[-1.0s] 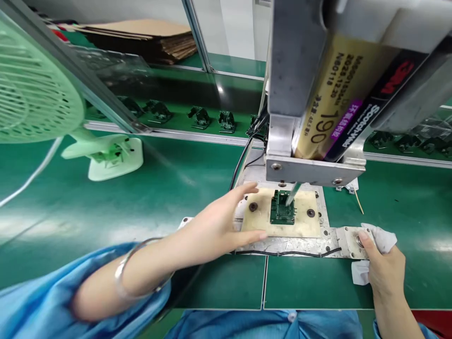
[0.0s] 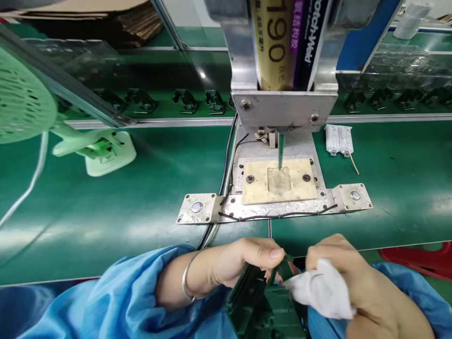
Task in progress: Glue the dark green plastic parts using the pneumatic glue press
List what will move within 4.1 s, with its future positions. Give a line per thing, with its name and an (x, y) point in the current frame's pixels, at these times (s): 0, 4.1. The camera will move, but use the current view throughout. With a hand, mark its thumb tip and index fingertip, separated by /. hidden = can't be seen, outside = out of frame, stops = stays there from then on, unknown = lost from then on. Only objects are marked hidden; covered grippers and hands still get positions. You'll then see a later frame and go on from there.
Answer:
white wiping cloth: (321, 290) (377, 211)
left hand: (287, 257)/(283, 290) (242, 170)/(242, 160)
right hand: outside/(321, 304) (365, 202)/(361, 214)

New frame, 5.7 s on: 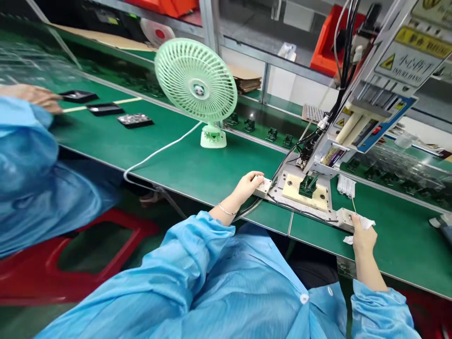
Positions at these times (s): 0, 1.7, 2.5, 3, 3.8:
left hand: (264, 176)/(264, 176) (257, 179)/(255, 180) (263, 180)/(258, 177) (263, 180)/(257, 178) (298, 190)/(297, 167)
right hand: (354, 214)/(354, 218) (350, 221)/(353, 228) (353, 217)/(356, 220) stops

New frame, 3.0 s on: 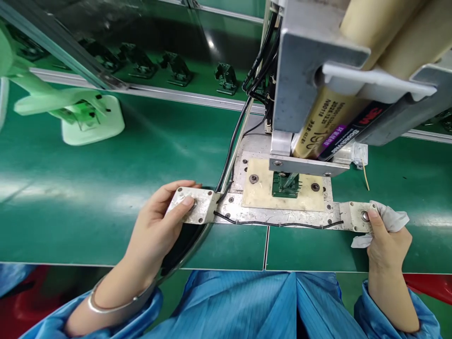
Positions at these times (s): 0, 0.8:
left hand: (196, 197)/(193, 185) (267, 206)/(259, 151)

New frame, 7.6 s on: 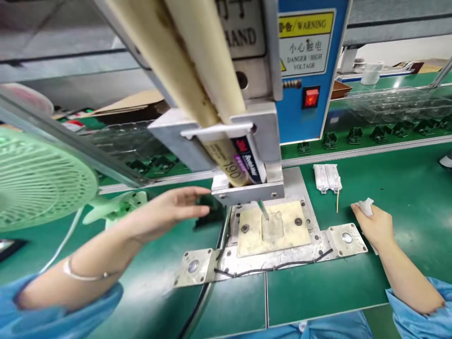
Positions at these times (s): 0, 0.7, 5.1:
dark green plastic part: (209, 211) (272, 222) (270, 225)
left hand: (219, 197)/(217, 195) (274, 237)/(271, 211) (240, 327)/(255, 289)

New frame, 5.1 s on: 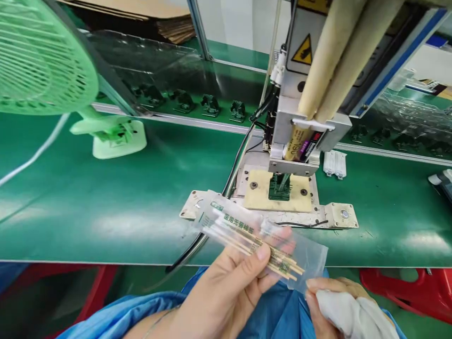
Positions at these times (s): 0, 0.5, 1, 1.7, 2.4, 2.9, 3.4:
white wiping cloth: hidden hidden (345, 286) (356, 281) (352, 280) hidden hidden
clear bag of cotton swabs: (260, 243) (270, 255) (274, 307) (291, 316) (289, 307) (304, 307) (288, 297)
left hand: (269, 247)/(275, 226) (283, 246)/(279, 238) (274, 325)/(276, 305) (304, 300)/outside (292, 308)/(295, 297) (287, 324)/(296, 299) (297, 304)/(289, 302)

